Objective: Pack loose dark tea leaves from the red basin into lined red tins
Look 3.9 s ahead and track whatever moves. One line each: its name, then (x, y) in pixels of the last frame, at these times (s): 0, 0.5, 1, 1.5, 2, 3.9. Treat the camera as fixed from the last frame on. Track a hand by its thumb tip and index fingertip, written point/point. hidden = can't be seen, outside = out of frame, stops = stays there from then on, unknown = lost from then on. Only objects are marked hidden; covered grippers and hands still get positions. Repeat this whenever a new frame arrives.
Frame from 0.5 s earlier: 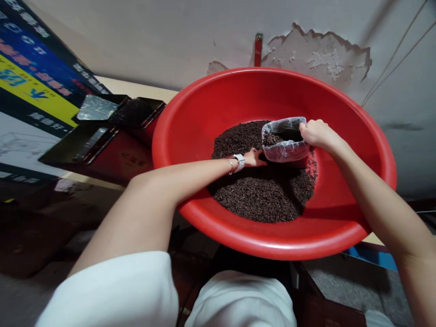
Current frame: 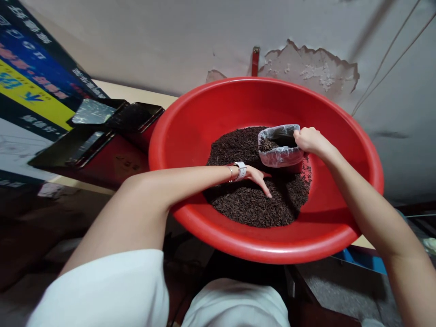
left hand: (271, 198)/(272, 177) (273, 199)/(283, 187) (280, 144)/(287, 134) (259, 134)/(258, 135) (261, 142)/(268, 148) (264, 220)/(283, 203)

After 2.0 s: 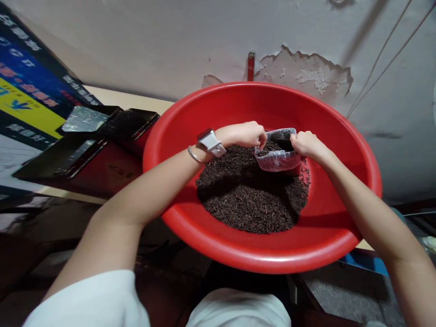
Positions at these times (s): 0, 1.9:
left hand: (259, 147)/(265, 152) (263, 226)/(283, 207)

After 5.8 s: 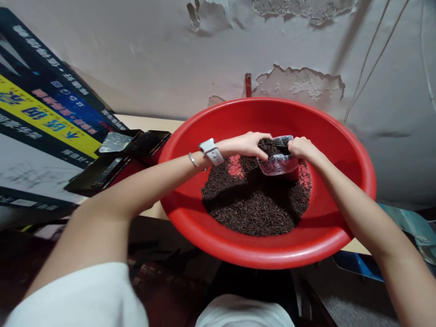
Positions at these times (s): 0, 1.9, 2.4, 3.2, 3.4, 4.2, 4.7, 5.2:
left hand: (266, 160)/(273, 146) (261, 208)/(269, 193) (273, 179)/(283, 171) (282, 135)/(283, 136) (281, 149)/(285, 148) (276, 157)/(284, 160) (269, 151)/(275, 156) (288, 141)/(286, 148)

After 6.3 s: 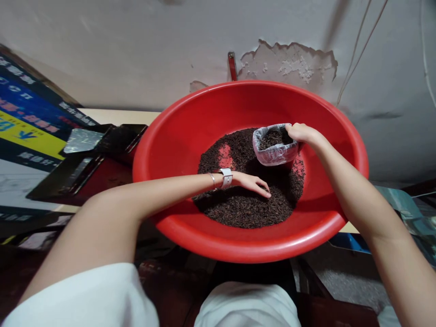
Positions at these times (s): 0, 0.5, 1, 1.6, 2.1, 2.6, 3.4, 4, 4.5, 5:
left hand: (270, 201)/(270, 197) (263, 215)/(269, 197) (257, 188)/(268, 177) (276, 125)/(274, 120) (246, 180)/(238, 175) unknown

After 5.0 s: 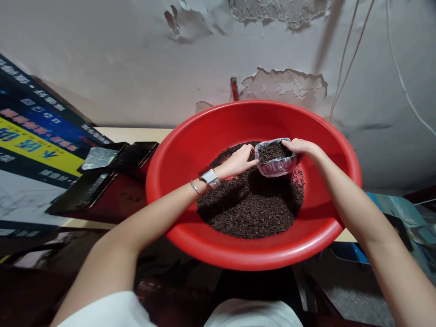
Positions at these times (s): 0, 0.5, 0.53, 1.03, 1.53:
left hand: (259, 162)/(257, 156) (264, 172)/(269, 170) (266, 174)/(271, 173) (259, 171)/(267, 173) (257, 176)/(254, 139)
right hand: (281, 142)/(288, 149) (283, 141)/(290, 150) (283, 141)/(290, 150) (285, 145)/(290, 152) (291, 144)/(292, 152)

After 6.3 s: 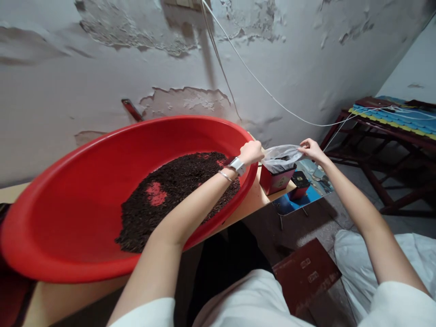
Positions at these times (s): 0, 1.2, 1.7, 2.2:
left hand: (264, 157)/(262, 158) (275, 164)/(282, 159) (276, 168)/(280, 162) (279, 180)/(280, 162)
right hand: (295, 149)/(300, 146) (281, 164)/(274, 153) (279, 158)/(281, 155) (289, 165)/(274, 156)

